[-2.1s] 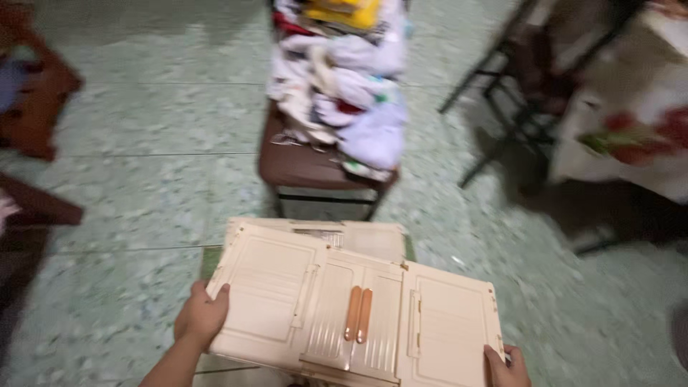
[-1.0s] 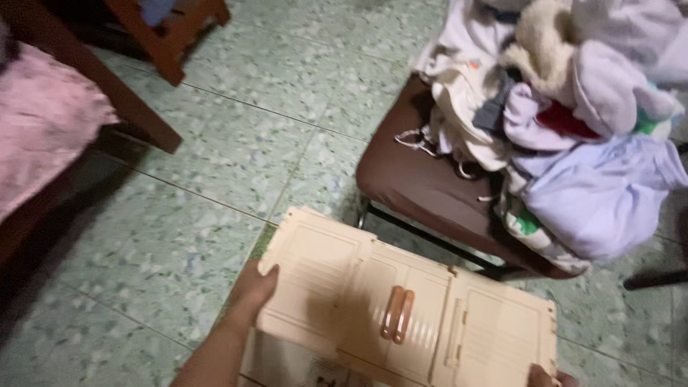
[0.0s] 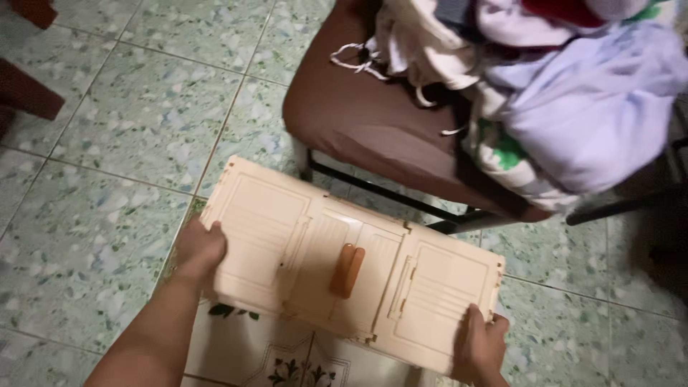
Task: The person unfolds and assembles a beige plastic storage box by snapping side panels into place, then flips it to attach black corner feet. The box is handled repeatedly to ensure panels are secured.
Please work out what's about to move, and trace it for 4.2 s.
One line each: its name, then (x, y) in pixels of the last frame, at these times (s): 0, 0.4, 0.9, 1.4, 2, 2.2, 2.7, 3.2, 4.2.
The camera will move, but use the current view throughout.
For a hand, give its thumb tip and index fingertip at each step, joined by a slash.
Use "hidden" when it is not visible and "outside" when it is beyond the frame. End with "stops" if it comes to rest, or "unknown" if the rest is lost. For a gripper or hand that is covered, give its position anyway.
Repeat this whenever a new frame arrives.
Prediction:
left hand: (219, 223)/(204, 219) (283, 264)/(249, 239) outside outside outside outside outside outside outside
right hand: (474, 308)/(495, 318) (492, 330)/(526, 336) outside outside outside outside outside outside outside

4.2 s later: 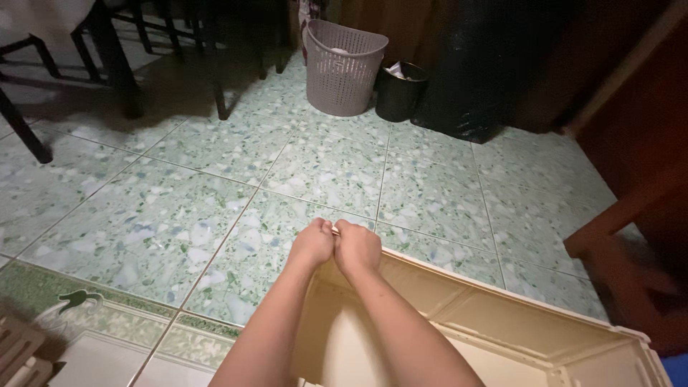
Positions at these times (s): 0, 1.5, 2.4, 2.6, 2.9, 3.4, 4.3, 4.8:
beige collapsible storage box with black casters: (441, 339) (433, 351) (438, 342) (438, 344) (443, 342) (449, 342) (446, 343) (451, 359)
left hand: (327, 222)/(326, 226) (508, 291)/(510, 268) (616, 331)/(601, 323) (624, 334)/(604, 328) (608, 329)/(604, 328) (603, 326)/(602, 326) (614, 347)/(612, 344) (479, 301)/(498, 268)
right hand: (339, 233)/(340, 236) (600, 312)/(612, 295) (612, 324)/(598, 320) (611, 326)/(594, 321) (621, 327)/(605, 327) (629, 325)/(616, 324) (634, 323)/(611, 325) (588, 283)/(592, 272)

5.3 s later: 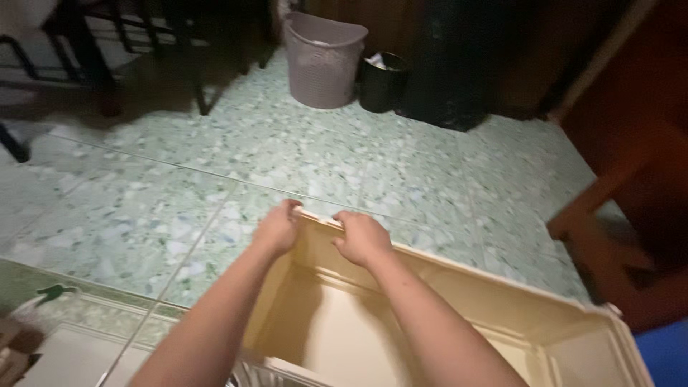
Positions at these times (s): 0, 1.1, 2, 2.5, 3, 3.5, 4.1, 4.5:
beige collapsible storage box with black casters: (419, 328) (419, 348) (423, 370) (412, 350) (428, 354) (442, 375) (447, 379) (452, 380)
left hand: (296, 211)/(296, 203) (310, 212)/(311, 209) (322, 222)/(320, 215) (431, 310)/(440, 282) outside outside outside outside
right hand: (333, 244)/(337, 220) (318, 337)/(311, 307) (354, 375)/(340, 339) outside outside outside outside outside

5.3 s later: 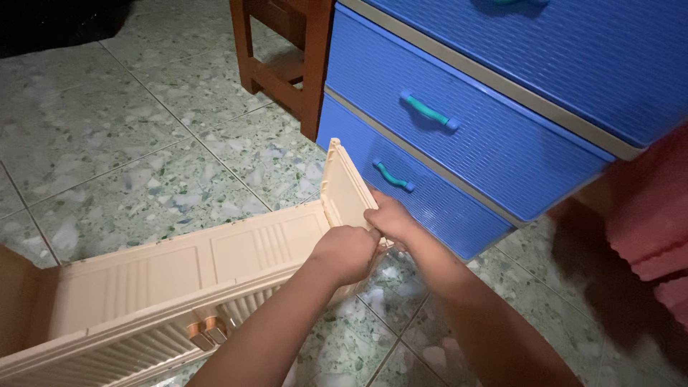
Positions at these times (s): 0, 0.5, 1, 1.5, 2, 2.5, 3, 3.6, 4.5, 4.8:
beige collapsible storage box with black casters: (191, 288) (194, 290) (194, 288) (186, 288) (176, 300) (210, 293) (185, 313) (187, 314) (219, 296) (225, 294)
left hand: (380, 252)/(368, 246) (376, 252)/(365, 245) (375, 249)/(364, 243) (356, 229)/(343, 230) (228, 215)/(220, 194) outside outside outside outside outside
right hand: (368, 214)/(360, 185) (371, 213)/(362, 184) (371, 213)/(361, 187) (364, 214)/(360, 195) (337, 197)/(361, 166) outside/(9, 359) outside outside outside outside/(12, 315)

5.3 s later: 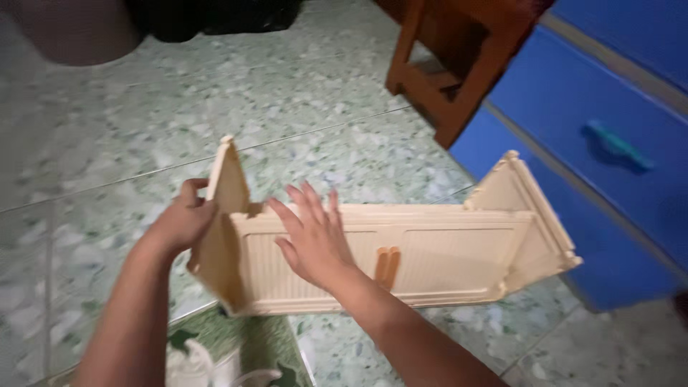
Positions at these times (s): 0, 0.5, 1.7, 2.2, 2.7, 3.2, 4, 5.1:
beige collapsible storage box with black casters: (378, 256) (376, 256) (379, 254) (380, 252) (389, 251) (391, 262) (392, 253) (394, 245)
left hand: (215, 202)/(204, 180) (222, 205)/(208, 173) (259, 216)/(244, 180) (272, 221)/(247, 178) (262, 207)/(244, 175) (232, 242)/(211, 200) (352, 237)/(322, 201) (327, 244)/(324, 224)
right hand: (279, 241)/(278, 202) (385, 228)/(391, 193) (376, 230)/(383, 208) (370, 231)/(377, 211) (463, 239)/(460, 231) (287, 273)/(280, 232) (392, 245)/(384, 225) (480, 244)/(486, 214)

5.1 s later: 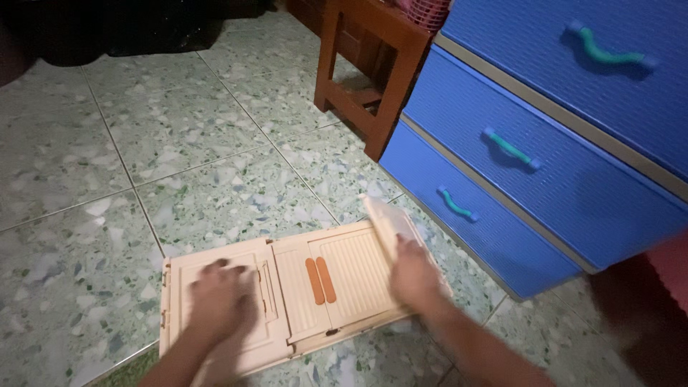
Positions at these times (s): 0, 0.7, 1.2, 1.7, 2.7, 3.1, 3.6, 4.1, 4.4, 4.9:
beige collapsible storage box with black casters: (317, 284) (299, 306) (297, 304) (309, 317) (338, 295) (341, 305) (335, 306) (318, 318) (313, 309) (303, 323)
left hand: (244, 294)/(240, 272) (413, 302)/(407, 261) (400, 304)/(400, 264) (256, 281)/(261, 265) (192, 355)/(198, 346) (200, 370)/(201, 371) outside outside/(183, 333) outside/(175, 375) outside/(175, 371)
right hand: (403, 270)/(406, 238) (479, 289)/(466, 258) (456, 254)/(459, 229) (369, 359)/(364, 310) (388, 321)/(374, 291) (365, 334)/(365, 302) outside/(197, 384) outside/(174, 385) outside/(171, 379) (188, 356)/(172, 326)

